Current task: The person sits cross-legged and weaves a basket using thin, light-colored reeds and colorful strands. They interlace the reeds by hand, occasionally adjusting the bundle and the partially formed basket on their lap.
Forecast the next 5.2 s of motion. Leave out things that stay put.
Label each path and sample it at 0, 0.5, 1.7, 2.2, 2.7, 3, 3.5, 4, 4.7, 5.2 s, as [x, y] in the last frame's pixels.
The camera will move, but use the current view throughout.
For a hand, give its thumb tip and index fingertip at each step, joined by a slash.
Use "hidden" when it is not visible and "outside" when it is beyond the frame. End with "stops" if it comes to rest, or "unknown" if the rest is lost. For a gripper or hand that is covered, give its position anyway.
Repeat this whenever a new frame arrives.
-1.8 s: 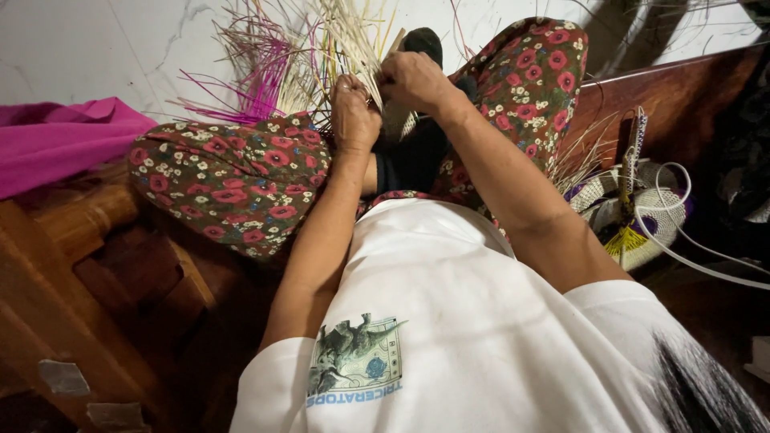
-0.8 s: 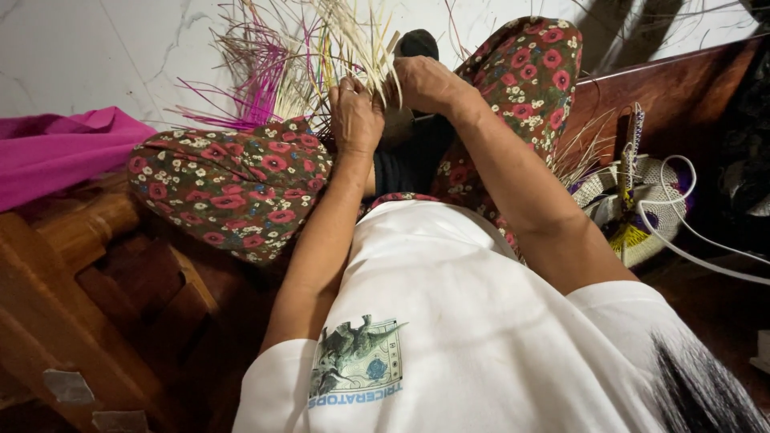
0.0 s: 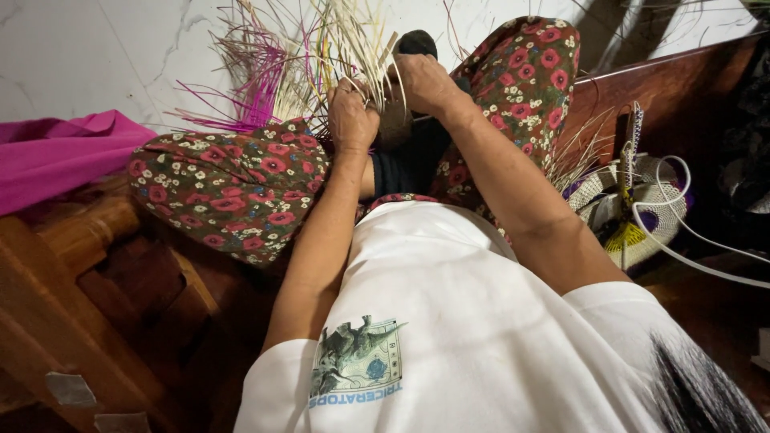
left hand: [363, 111]/[364, 100] [370, 102]/[362, 99] [369, 114]/[366, 105] [371, 108]/[368, 105] [374, 105]/[369, 104] [357, 103]/[360, 100] [369, 109]/[365, 100] [356, 88]/[353, 60] [313, 17]/[324, 15] [338, 39]/[326, 28]
right hand: [390, 86]/[399, 78] [388, 98]/[394, 95] [389, 92]/[387, 90] [390, 98]/[391, 96] [388, 85]/[392, 87] [386, 72]/[383, 77] [390, 73]/[398, 80] [391, 86]/[390, 91] [387, 150]/[415, 166] [531, 237]/[554, 241]

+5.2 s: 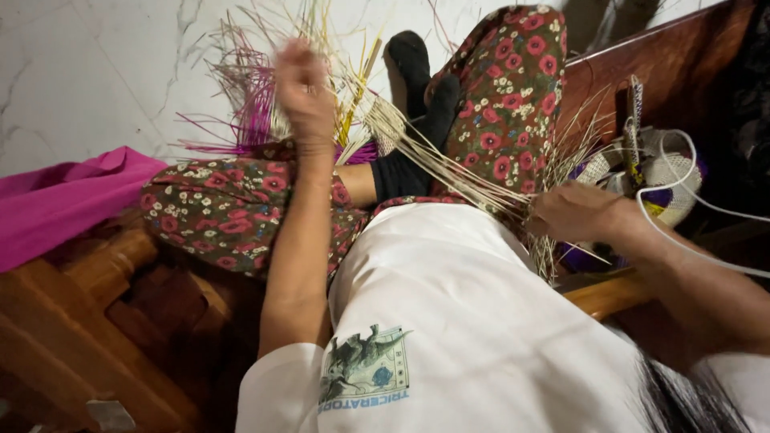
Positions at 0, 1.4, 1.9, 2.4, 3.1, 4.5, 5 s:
left hand: [309, 60]/[297, 50] [368, 81]/[369, 76] [379, 70]/[366, 92] [360, 77]/[366, 59] [363, 87]/[354, 95] [402, 18]/outside [357, 92]/[358, 94]
right hand: [527, 228]/[550, 230] [381, 84]/[383, 94] [380, 81]/[386, 92] [381, 97]/[372, 99] [367, 94]/[364, 97] [364, 84]/[368, 91] [372, 85]/[372, 92]

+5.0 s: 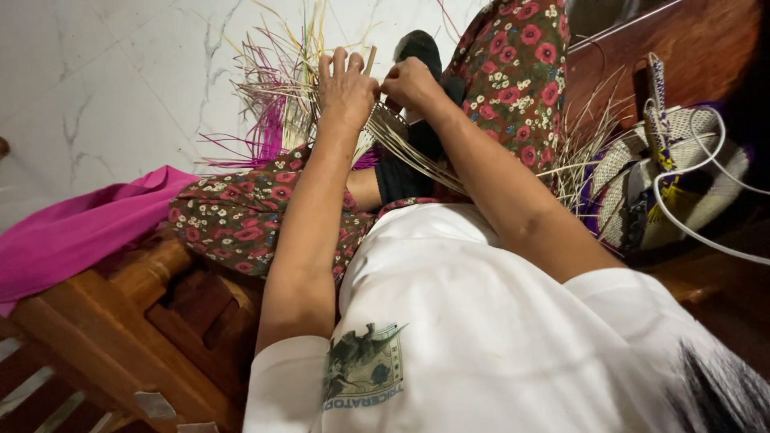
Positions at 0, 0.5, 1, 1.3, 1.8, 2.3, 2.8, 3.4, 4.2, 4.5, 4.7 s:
left hand: [371, 97]/[372, 99] [365, 84]/[365, 75] [365, 99]/[360, 98] [366, 97]/[360, 102] [364, 99]/[360, 98] [364, 70]/[356, 91] [356, 89]/[373, 83] [359, 88]/[370, 73] [362, 100]/[357, 101] [363, 84]/[355, 104] [372, 36]/[371, 49]
right hand: [385, 89]/[386, 96] [393, 100]/[385, 106] [382, 102]/[376, 102] [382, 105]/[376, 99] [372, 93]/[376, 101] [374, 100]/[375, 102] [370, 91]/[373, 91] [366, 94]/[366, 97] [368, 95]/[367, 101] [373, 102]/[370, 102] [365, 92]/[369, 96]

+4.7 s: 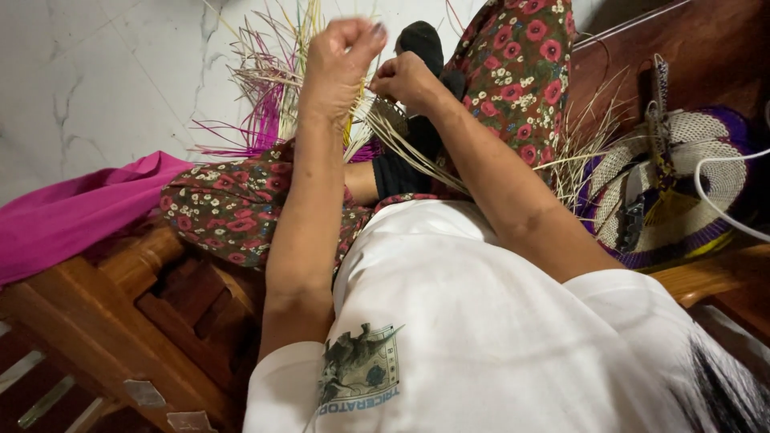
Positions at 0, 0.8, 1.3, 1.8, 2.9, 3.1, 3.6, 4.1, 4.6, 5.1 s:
partly woven reed basket with loose strands: [378, 108] [378, 107] [370, 105] [370, 107] [353, 110] [347, 109] [354, 107] [352, 108] stops
left hand: [386, 32]/[385, 45] [374, 87]/[369, 87] [355, 79]/[366, 69] [359, 96]/[351, 99] [220, 112]/[210, 92] [330, 104]/[321, 100] [339, 115]/[335, 129] [337, 122]/[338, 136] [337, 124]/[338, 131] [326, 102]/[328, 110]
right hand: [373, 87]/[377, 92] [385, 84]/[384, 93] [380, 83]/[377, 91] [364, 91]/[364, 91] [358, 102]/[362, 97] [359, 98]/[359, 99] [357, 85]/[360, 88] [354, 89]/[357, 92] [342, 117]/[348, 113] [346, 111]/[349, 104]

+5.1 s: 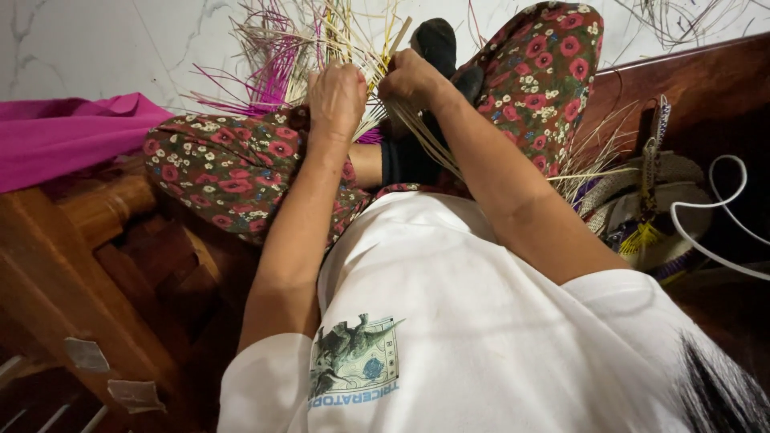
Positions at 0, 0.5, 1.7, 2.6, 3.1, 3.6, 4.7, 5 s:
partly woven reed basket with loose strands: [383, 94] [385, 92] [394, 93] [391, 71] [385, 63] [370, 76] [368, 81] [377, 80]
left hand: [359, 81]/[361, 89] [368, 83]/[370, 81] [376, 140]/[369, 143] [156, 102]/[154, 95] [249, 191]/[242, 180] [158, 111]/[149, 97] [349, 70]/[346, 64] [356, 78]/[355, 59]
right hand: [382, 94]/[386, 87] [381, 94]/[386, 88] [426, 59]/[418, 58] [403, 48]/[401, 49] [397, 43]/[397, 48] [392, 82]/[379, 71] [376, 79]/[387, 81] [371, 53]/[376, 57]

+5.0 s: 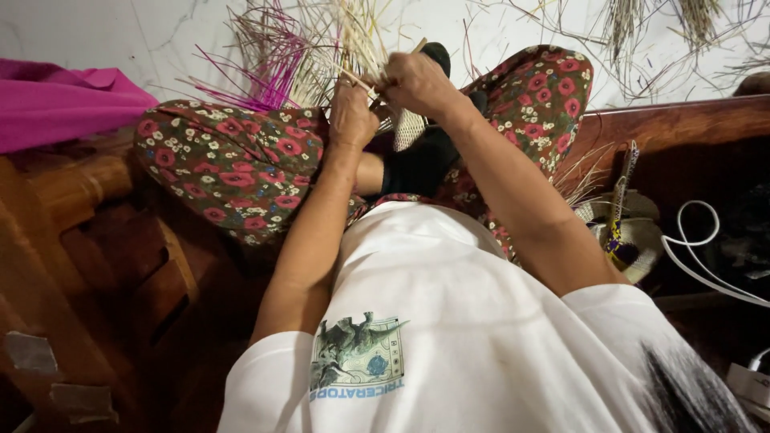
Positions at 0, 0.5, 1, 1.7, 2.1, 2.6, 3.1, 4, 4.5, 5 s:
left hand: [367, 104]/[369, 87] [364, 100]/[367, 84] [372, 102]/[375, 74] [374, 90]/[372, 79] [380, 99]/[375, 77] [366, 104]/[363, 98] [377, 91]/[371, 80] [354, 88]/[362, 101] [374, 98]/[375, 91] [365, 98]/[366, 92]
right hand: [389, 86]/[394, 90] [399, 96]/[396, 98] [384, 75]/[401, 84] [399, 110]/[406, 104] [397, 83]/[401, 91] [399, 98]/[403, 93] [401, 106]/[408, 105] [385, 65]/[395, 77] [389, 58]/[391, 59] [401, 79]/[400, 81]

